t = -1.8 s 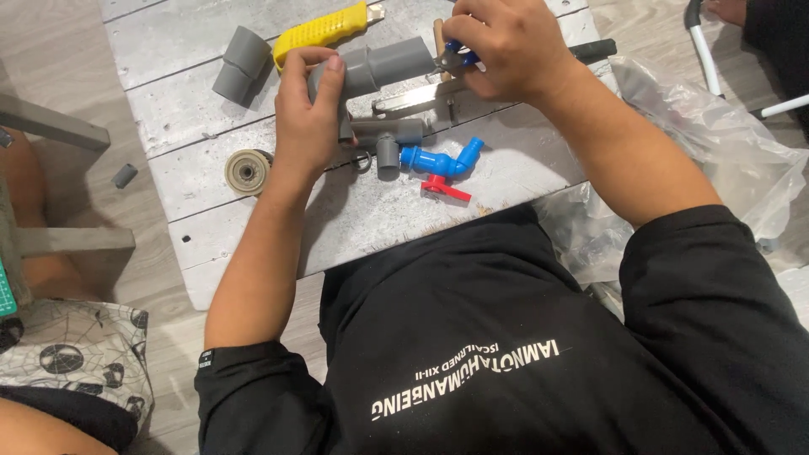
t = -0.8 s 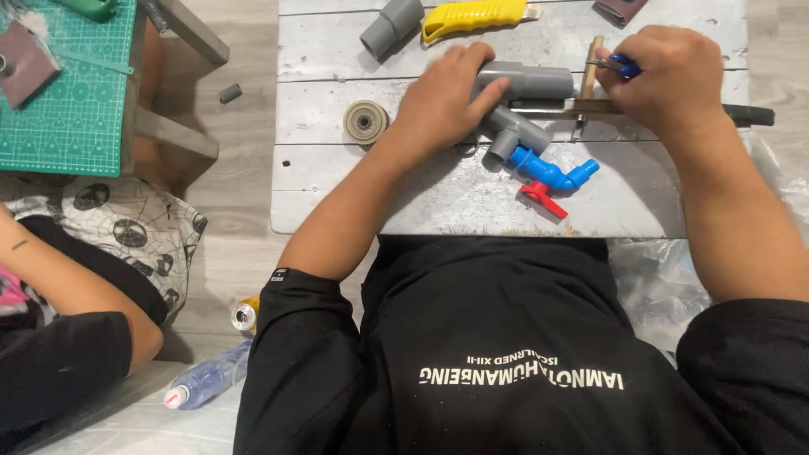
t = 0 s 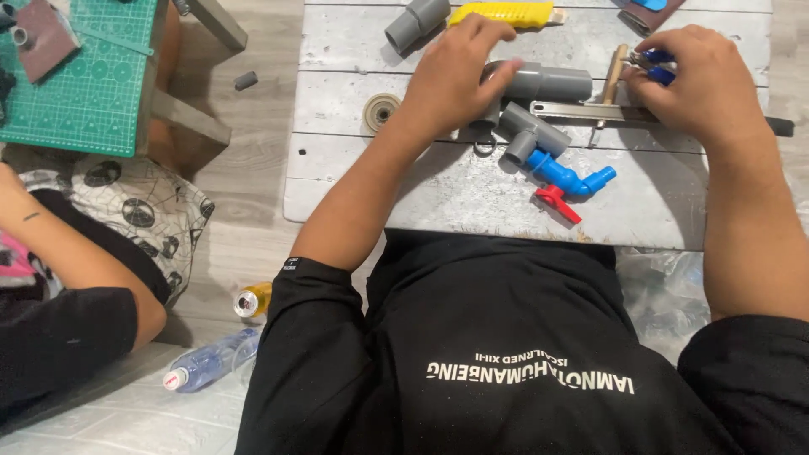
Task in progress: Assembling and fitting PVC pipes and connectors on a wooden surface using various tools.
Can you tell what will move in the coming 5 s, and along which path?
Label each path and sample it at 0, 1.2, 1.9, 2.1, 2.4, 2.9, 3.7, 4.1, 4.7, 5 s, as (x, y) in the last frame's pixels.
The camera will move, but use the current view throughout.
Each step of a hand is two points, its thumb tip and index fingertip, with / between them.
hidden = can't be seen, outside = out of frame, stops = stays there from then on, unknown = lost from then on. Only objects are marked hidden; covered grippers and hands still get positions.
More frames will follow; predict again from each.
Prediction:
grey PVC pipe with elbow fitting: (533, 82) (541, 50) (555, 59) (554, 61) (558, 62) (562, 56) (562, 54) (561, 56) (534, 30) (520, 31)
blue-handled cutting pliers: (652, 66) (647, 74) (650, 62) (648, 65) (646, 69) (647, 63) (645, 64) (647, 68) (666, 60) (672, 61)
left hand: (514, 66)/(509, 37) (525, 71)/(521, 27) (531, 65)/(539, 40) (530, 70)/(540, 44) (532, 69)/(539, 45) (534, 70)/(544, 37) (531, 71)/(546, 35) (530, 73)/(544, 37) (527, 47)/(534, 11) (529, 63)/(529, 9)
right hand: (634, 77)/(650, 48) (626, 96)/(628, 48) (629, 82)/(648, 46) (629, 70)/(647, 49) (642, 66)/(654, 57) (629, 69)/(655, 45) (610, 79)/(650, 38) (612, 70)/(646, 60) (654, 71)/(665, 37) (648, 60)/(647, 38)

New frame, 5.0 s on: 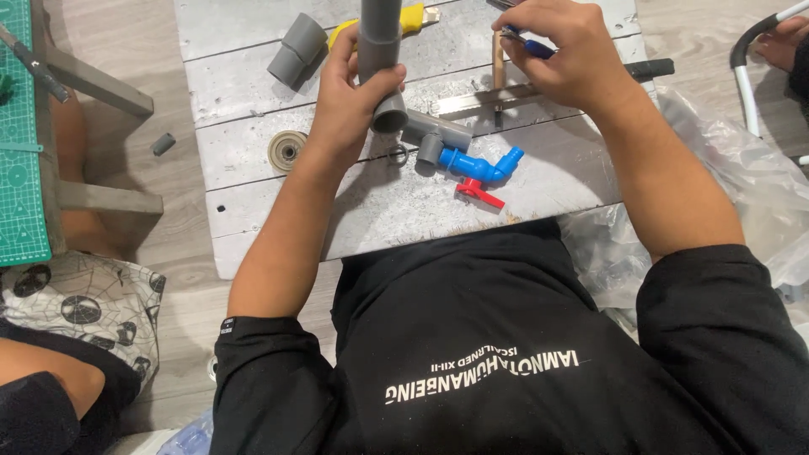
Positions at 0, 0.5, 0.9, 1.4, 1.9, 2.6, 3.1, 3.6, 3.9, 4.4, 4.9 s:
grey PVC pipe with elbow fitting: (379, 48) (394, 46) (400, 44) (408, 48) (421, 58) (416, 53) (419, 47) (410, 39) (412, 42) (423, 56) (425, 62)
blue-handled cutting pliers: (527, 42) (528, 28) (521, 45) (508, 76) (510, 91) (508, 80) (506, 60) (515, 55) (509, 64) (519, 88) (522, 93)
left hand: (397, 76)/(382, 25) (391, 90)/(387, 31) (410, 74)/(380, 27) (418, 74)/(386, 31) (427, 82)/(405, 38) (421, 75)/(399, 37) (426, 77)/(399, 33) (421, 69)/(390, 26) (426, 75)/(393, 25) (428, 88)/(407, 34) (430, 93)/(409, 40)
right hand: (508, 45)/(497, 26) (522, 40)/(511, 10) (524, 59)/(501, 38) (518, 114)/(489, 103) (523, 126)/(498, 124) (484, 110)/(504, 120) (480, 82)/(502, 100) (487, 85)/(495, 86) (507, 107)/(492, 99) (520, 117)/(514, 124) (527, 120)/(521, 127)

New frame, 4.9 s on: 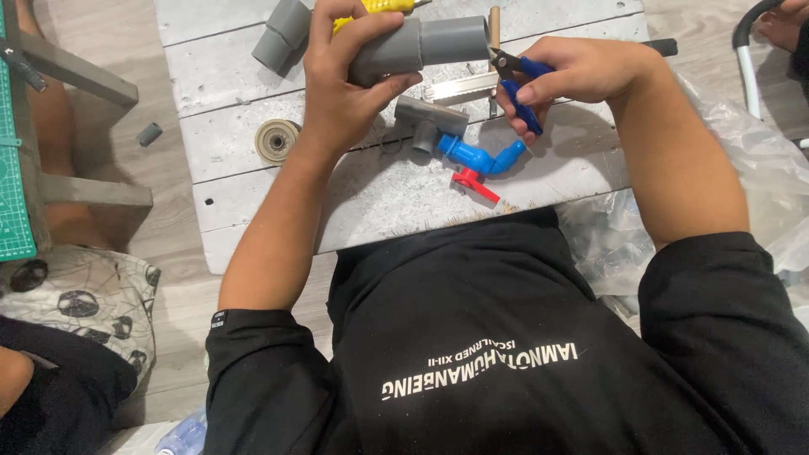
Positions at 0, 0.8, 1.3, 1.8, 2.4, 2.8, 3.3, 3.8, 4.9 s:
blue-handled cutting pliers: (518, 78) (521, 86) (522, 87) (519, 84) (522, 81) (515, 77) (504, 59) (502, 51) (489, 73)
right hand: (523, 107)/(518, 114) (529, 113)/(523, 121) (527, 113)/(522, 123) (522, 109)/(519, 119) (526, 109)/(519, 120) (506, 111)/(520, 120) (480, 100)/(501, 106) (474, 84)/(502, 103) (468, 93)/(478, 87)

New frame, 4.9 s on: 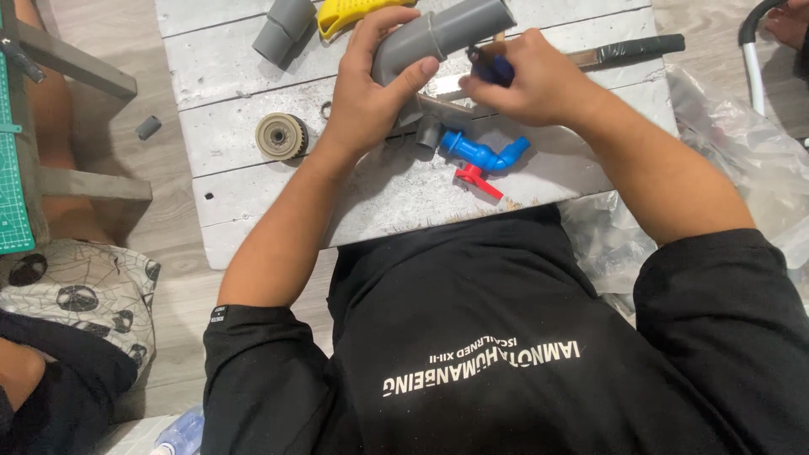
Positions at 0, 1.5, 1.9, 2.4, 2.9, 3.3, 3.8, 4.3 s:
grey PVC pipe with elbow fitting: (432, 35) (415, 34) (412, 32) (413, 27) (413, 27) (420, 33) (417, 33) (421, 56)
blue-handled cutting pliers: (493, 67) (512, 55) (509, 48) (511, 37) (513, 37) (507, 45) (520, 64) (524, 92)
left hand: (434, 68)/(415, 17) (420, 69)/(400, 21) (419, 66)/(392, 17) (423, 63)/(392, 12) (424, 65)/(393, 13) (425, 60)/(405, 15) (426, 75)/(399, 17) (426, 94)/(413, 35)
right hand: (471, 87)/(481, 81) (488, 92)/(516, 104) (484, 74)/(505, 86) (483, 51)/(504, 70) (483, 45)/(506, 65) (477, 55)/(497, 62) (521, 108)/(507, 97) (523, 132)/(525, 129)

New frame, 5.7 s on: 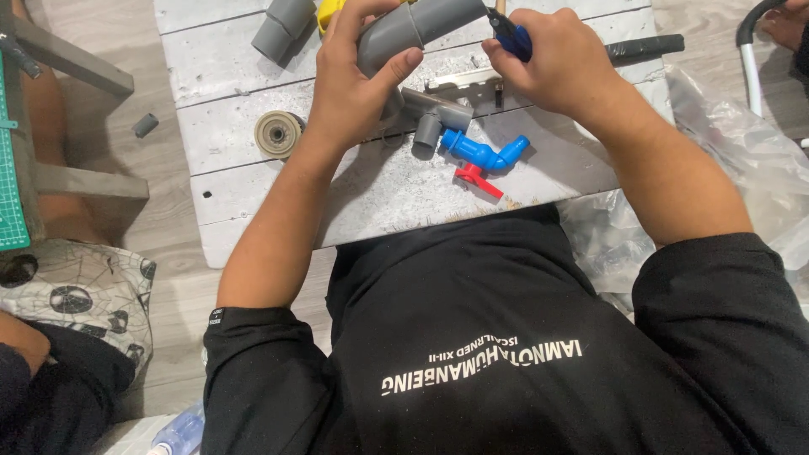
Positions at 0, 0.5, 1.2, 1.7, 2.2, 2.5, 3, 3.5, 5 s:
grey PVC pipe with elbow fitting: (413, 25) (404, 26) (407, 35) (407, 40) (417, 51) (417, 49) (416, 55) (421, 58) (411, 51)
left hand: (422, 58)/(398, 11) (413, 61)/(389, 7) (417, 74)/(393, 9) (416, 83)/(404, 10) (423, 73)/(425, 35) (418, 67)/(424, 44) (418, 70)/(421, 50) (426, 77)/(418, 52) (405, 75)/(405, 25)
right hand: (490, 47)/(513, 49) (482, 46)/(507, 51) (483, 44)/(508, 50) (483, 44)/(511, 51) (495, 33)/(513, 37) (496, 31)/(515, 36) (520, 27)/outside (518, 27)/(519, 22) (490, 78)/(494, 44)

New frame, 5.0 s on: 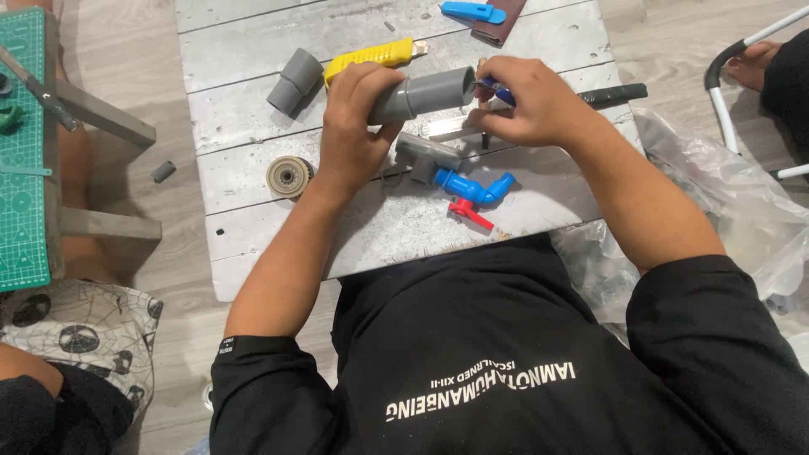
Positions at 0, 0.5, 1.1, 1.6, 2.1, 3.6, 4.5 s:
grey PVC pipe with elbow fitting: (407, 97) (414, 104) (424, 106) (420, 101) (414, 100) (410, 88) (400, 76)
blue-handled cutting pliers: (498, 91) (498, 96) (508, 101) (506, 99) (502, 96) (518, 79) (503, 67)
left hand: (402, 117)/(401, 77) (404, 120)/(410, 84) (421, 131)/(419, 82) (408, 127)/(416, 76) (407, 124)/(412, 75) (414, 118)/(406, 65) (399, 91)/(382, 58)
right hand: (477, 119)/(479, 90) (487, 113)/(496, 109) (490, 118)/(495, 117) (484, 127)/(487, 115) (482, 119)/(491, 103) (516, 99)/(509, 61) (509, 77)/(492, 33)

